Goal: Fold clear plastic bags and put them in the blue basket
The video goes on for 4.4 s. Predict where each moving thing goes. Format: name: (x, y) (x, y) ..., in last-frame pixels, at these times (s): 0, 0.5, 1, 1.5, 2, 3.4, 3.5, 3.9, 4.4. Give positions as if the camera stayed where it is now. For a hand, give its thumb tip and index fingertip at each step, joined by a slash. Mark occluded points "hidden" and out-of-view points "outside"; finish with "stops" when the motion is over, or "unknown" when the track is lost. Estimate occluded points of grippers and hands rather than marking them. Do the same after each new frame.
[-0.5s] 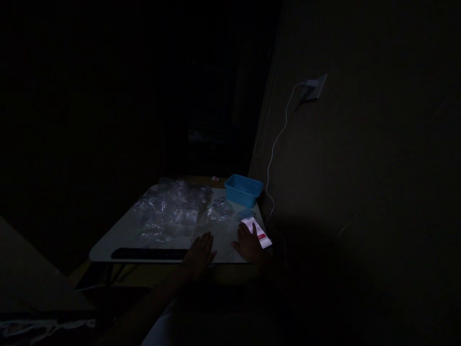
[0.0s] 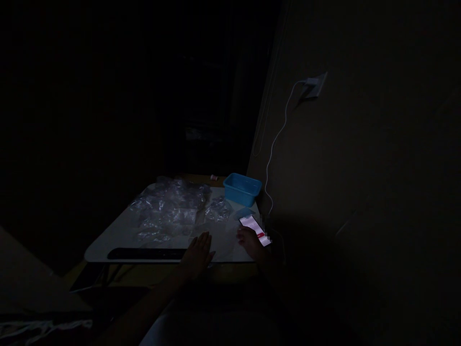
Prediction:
left hand: (214, 252)/(212, 238) (214, 250)/(214, 236) (220, 244)/(220, 235) (220, 240)/(221, 233) (223, 243)/(223, 235) (225, 237)/(225, 234) stops
right hand: (238, 231)/(236, 228) (238, 231)/(233, 228) (238, 222)/(235, 223) (233, 226)/(233, 227) (234, 228)/(232, 216) (239, 237)/(233, 215) (241, 239)/(233, 216) (248, 251)/(237, 228) (250, 253)/(238, 232)

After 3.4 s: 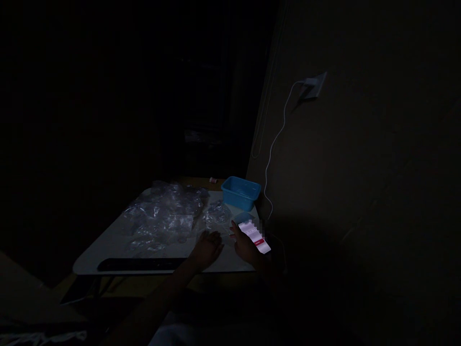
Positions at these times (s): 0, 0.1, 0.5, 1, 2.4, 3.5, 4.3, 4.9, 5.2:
clear plastic bag: (224, 245) (225, 245) (226, 248) (228, 248) (212, 248) (213, 254) stops
left hand: (222, 245)/(223, 241) (222, 245)/(223, 241) (222, 244)/(223, 240) (222, 246)/(225, 239) (202, 247)/(208, 240) (200, 259)/(205, 248) (200, 263)/(204, 252) (202, 261)/(204, 257) (201, 261)/(202, 261)
right hand: (238, 245)/(231, 221) (239, 246)/(231, 223) (247, 259)/(235, 235) (249, 262)/(237, 240) (218, 245)/(211, 240) (214, 245)/(206, 242) (208, 247)/(198, 243) (207, 246)/(199, 244) (208, 242)/(200, 240)

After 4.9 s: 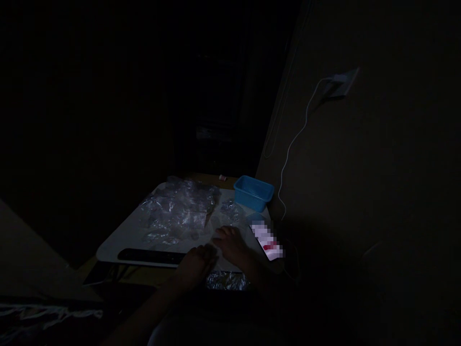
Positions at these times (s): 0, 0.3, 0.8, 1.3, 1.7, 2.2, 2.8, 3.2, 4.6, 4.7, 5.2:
left hand: (215, 259)/(217, 255) (214, 259)/(214, 258) (213, 261)/(213, 262) (215, 255)/(214, 248) (210, 246)/(213, 240) (235, 255)/(235, 241) (236, 258)/(234, 241) (236, 257)/(235, 241) (236, 251)/(236, 237) (235, 249)/(234, 238) (230, 248)/(233, 239)
right hand: (220, 244)/(212, 241) (220, 240)/(213, 237) (221, 239)/(214, 237) (219, 242)/(213, 239) (240, 230)/(235, 219) (243, 236)/(236, 230) (232, 226)/(223, 212) (232, 224)/(223, 215) (248, 238)/(239, 235) (249, 247)/(240, 245) (246, 232)/(245, 224)

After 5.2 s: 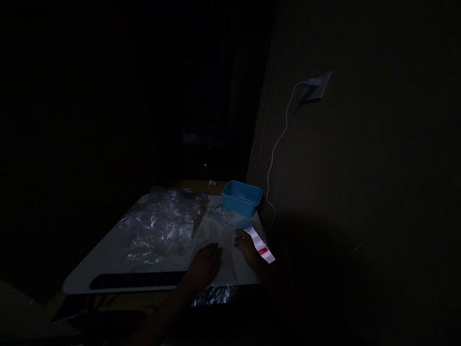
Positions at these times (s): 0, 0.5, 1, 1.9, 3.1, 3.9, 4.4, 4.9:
clear plastic bag: (220, 259) (218, 259) (219, 258) (219, 265) (216, 261) (218, 250) stops
left hand: (219, 260)/(223, 250) (220, 263)/(222, 253) (218, 253)/(224, 241) (200, 284)/(211, 275) (196, 267)/(202, 263) (200, 257)/(196, 244) (200, 257)/(197, 246) (196, 266)/(199, 252)
right hand: (236, 241)/(234, 232) (231, 234)/(227, 232) (238, 242)/(229, 230) (238, 291)/(228, 271) (234, 264)/(230, 265) (236, 255)/(234, 244) (236, 256)/(240, 240) (237, 260)/(238, 246)

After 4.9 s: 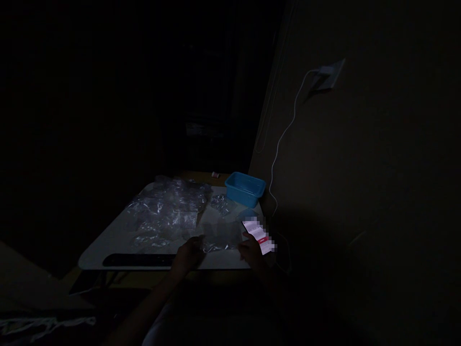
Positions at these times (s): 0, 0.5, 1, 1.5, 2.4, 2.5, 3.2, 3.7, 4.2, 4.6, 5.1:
left hand: (201, 251)/(204, 238) (201, 250)/(205, 239) (224, 250)/(228, 236) (227, 254)/(227, 238) (216, 243)/(220, 230) (213, 244)/(217, 231) (210, 253)/(211, 239) stops
right hand: (239, 247)/(241, 234) (240, 246)/(241, 234) (241, 248)/(239, 237) (242, 246)/(238, 238) (243, 246)/(237, 236) (245, 247)/(240, 236) (240, 248)/(241, 238) (235, 247)/(236, 236) (234, 249)/(232, 236) (233, 249)/(229, 237) (231, 249)/(228, 237)

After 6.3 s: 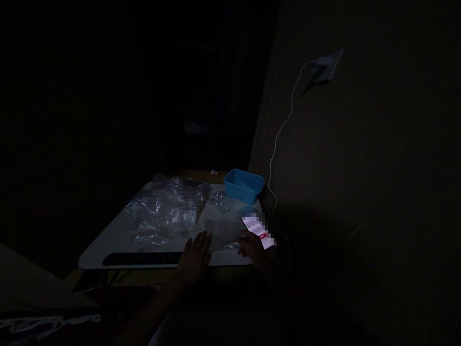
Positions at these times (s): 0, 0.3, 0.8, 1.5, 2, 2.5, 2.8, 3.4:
right hand: (238, 240)/(240, 233) (231, 242)/(234, 232) (233, 240)/(232, 234) (229, 242)/(226, 235) (232, 248)/(225, 236) (239, 248)/(238, 239) (238, 246)/(237, 235) (234, 246)/(236, 234)

